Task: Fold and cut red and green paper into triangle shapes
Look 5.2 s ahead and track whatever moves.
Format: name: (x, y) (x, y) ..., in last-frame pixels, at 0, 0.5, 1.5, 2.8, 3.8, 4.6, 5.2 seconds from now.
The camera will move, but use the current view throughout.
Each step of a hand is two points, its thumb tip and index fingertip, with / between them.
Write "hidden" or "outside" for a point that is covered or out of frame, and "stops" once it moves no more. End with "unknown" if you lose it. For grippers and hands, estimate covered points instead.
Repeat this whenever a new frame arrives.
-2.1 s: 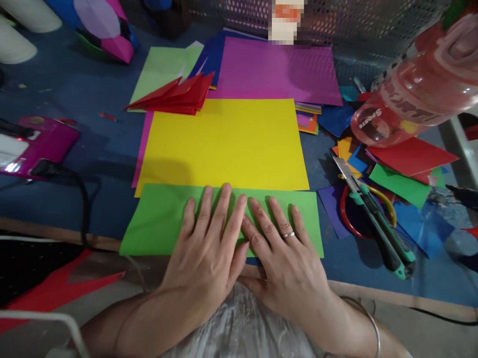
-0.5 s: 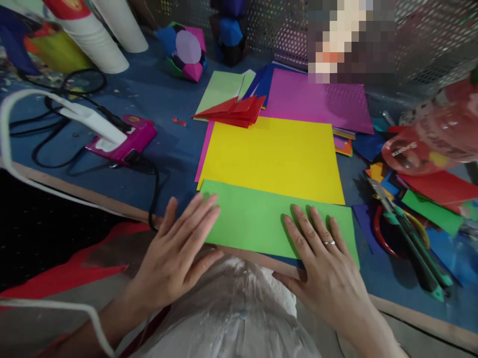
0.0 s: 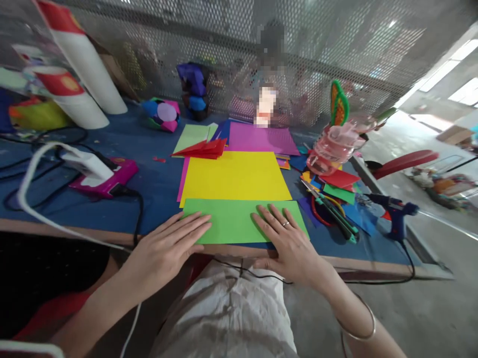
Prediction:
folded bright green paper: (240, 221) (239, 214) (239, 133) (267, 143) (247, 163) (247, 174) (250, 174)
left hand: (197, 242)/(217, 222) (176, 227)/(213, 216) (246, 137)/(250, 140) (253, 142)/(264, 150) (227, 151)/(222, 147) (245, 175)/(241, 170) (241, 185)/(242, 172)
right hand: (249, 263)/(251, 215) (257, 238)/(251, 211) (257, 168)/(254, 157) (270, 155)/(269, 174) (251, 172)/(252, 167) (246, 182)/(247, 173) (249, 189)/(250, 178)

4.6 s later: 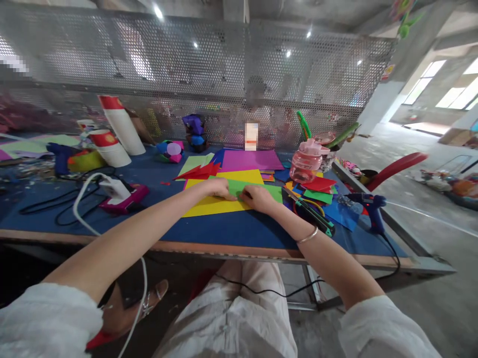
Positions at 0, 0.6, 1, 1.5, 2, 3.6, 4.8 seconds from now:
folded bright green paper: (238, 190) (239, 190) (229, 191) (234, 191) (227, 194) stops
left hand: (236, 191)/(233, 188) (232, 199)/(233, 189) (232, 203)/(231, 193) (236, 201)/(239, 191) (231, 203)/(235, 197) (232, 202)/(242, 194) (233, 202)/(242, 191)
right hand: (234, 195)/(236, 189) (238, 201)/(239, 192) (252, 199)/(254, 190) (315, 203)/(317, 195) (294, 207)/(299, 198) unknown

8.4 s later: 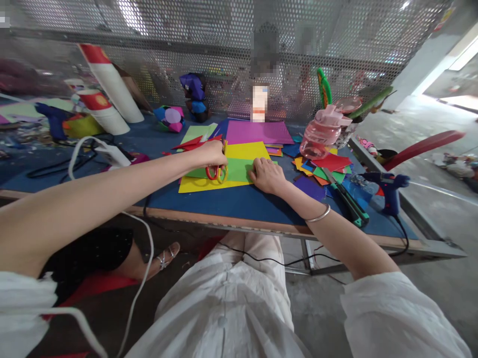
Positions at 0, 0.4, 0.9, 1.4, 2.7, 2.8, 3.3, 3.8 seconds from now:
red and yellow scissors: (218, 167) (203, 166) (192, 166) hidden (310, 172) (310, 175) stops
left hand: (233, 163)/(226, 161) (217, 161)/(211, 158) (205, 163)/(198, 159) unknown
right hand: (249, 171)/(254, 168) (250, 171)/(254, 168) (250, 171)/(254, 169) (250, 171)/(254, 169) (301, 163)/(306, 158) (305, 164)/(311, 159) (259, 168)/(259, 161) (254, 178)/(261, 169)

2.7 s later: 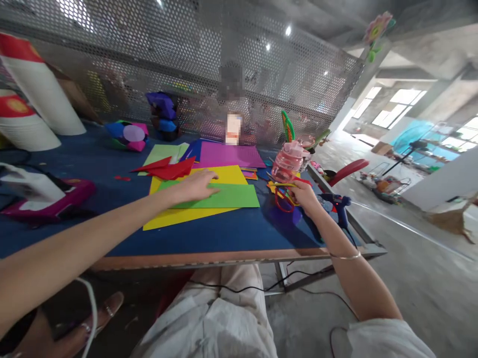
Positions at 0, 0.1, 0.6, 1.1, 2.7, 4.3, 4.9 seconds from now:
folded bright green paper: (209, 195) (208, 195) (202, 201) (208, 205) (184, 221) (204, 202) (199, 208)
green and black utility knife: (317, 229) (317, 229) (317, 229) (317, 229) (303, 223) hidden (268, 206)
left hand: (222, 188)/(221, 180) (212, 195)/(212, 183) (202, 204)/(202, 192) (199, 206)/(203, 189) (216, 224)/(218, 208) unknown
right hand: (277, 187)/(280, 183) (280, 189)/(284, 183) (239, 194)/(238, 186) (234, 203)/(240, 194) (303, 239)/(304, 221) (261, 219)/(261, 218) (255, 224)/(261, 226)

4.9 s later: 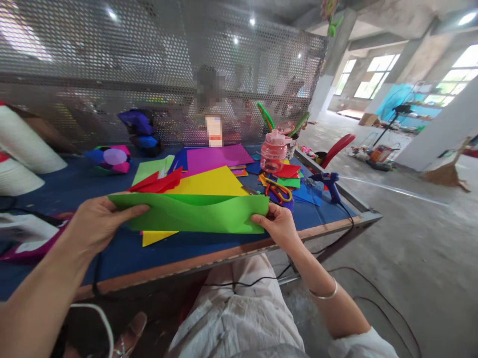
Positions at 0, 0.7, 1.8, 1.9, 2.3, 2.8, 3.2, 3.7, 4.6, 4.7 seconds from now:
folded bright green paper: (193, 214) (189, 209) (198, 204) (196, 205) (201, 209) (204, 217) (195, 216) (183, 220) (187, 220) (188, 221)
green and black utility knife: (258, 194) (258, 194) (258, 194) (258, 194) (258, 194) (258, 194) (258, 194) (258, 194) (268, 201) (268, 201)
left hand: (160, 209)/(150, 202) (152, 214)/(138, 208) (107, 200)/(161, 199) (140, 208)/(163, 210) (172, 207)/(174, 215) (167, 216)/(168, 218) (180, 221)/(183, 212) (236, 205)/(242, 199) (233, 193)/(231, 192) (234, 194)/(232, 193)
right hand: (249, 217)/(257, 219) (255, 213)/(256, 216) (261, 222)/(252, 228) (260, 225)/(251, 230) (262, 223)/(252, 231) (261, 223)/(253, 227) (247, 214)/(250, 199) (242, 221)/(250, 202) (271, 206)/(270, 201) (272, 208)/(270, 201)

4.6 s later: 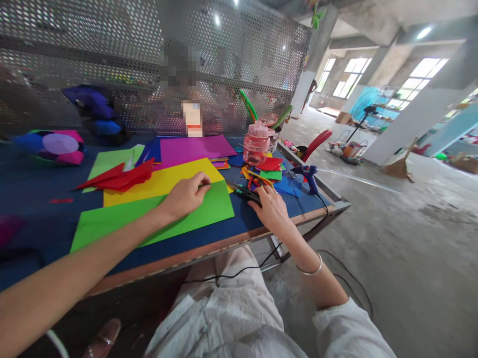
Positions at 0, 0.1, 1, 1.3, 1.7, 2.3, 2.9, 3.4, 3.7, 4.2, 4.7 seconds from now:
folded bright green paper: (157, 219) (159, 220) (169, 219) (163, 221) (164, 224) (162, 225) (160, 228) stops
green and black utility knife: (248, 195) (248, 195) (268, 236) (267, 235) (266, 236) (261, 242) (253, 247) (246, 247) (244, 250) (239, 249) (233, 251)
left hand: (211, 188)/(209, 187) (213, 188)/(210, 188) (220, 193)/(219, 192) (216, 195)/(216, 192) (227, 218)/(238, 213) (229, 220)/(243, 212) stops
right hand: (252, 200)/(251, 195) (252, 201)/(251, 194) (272, 248)/(261, 229) (270, 244)/(259, 226) (272, 248)/(257, 229) (266, 251)/(250, 231) (260, 257)/(244, 233) (254, 257)/(239, 235) (253, 258)/(238, 236) (247, 258)/(233, 236) (242, 261)/(229, 238)

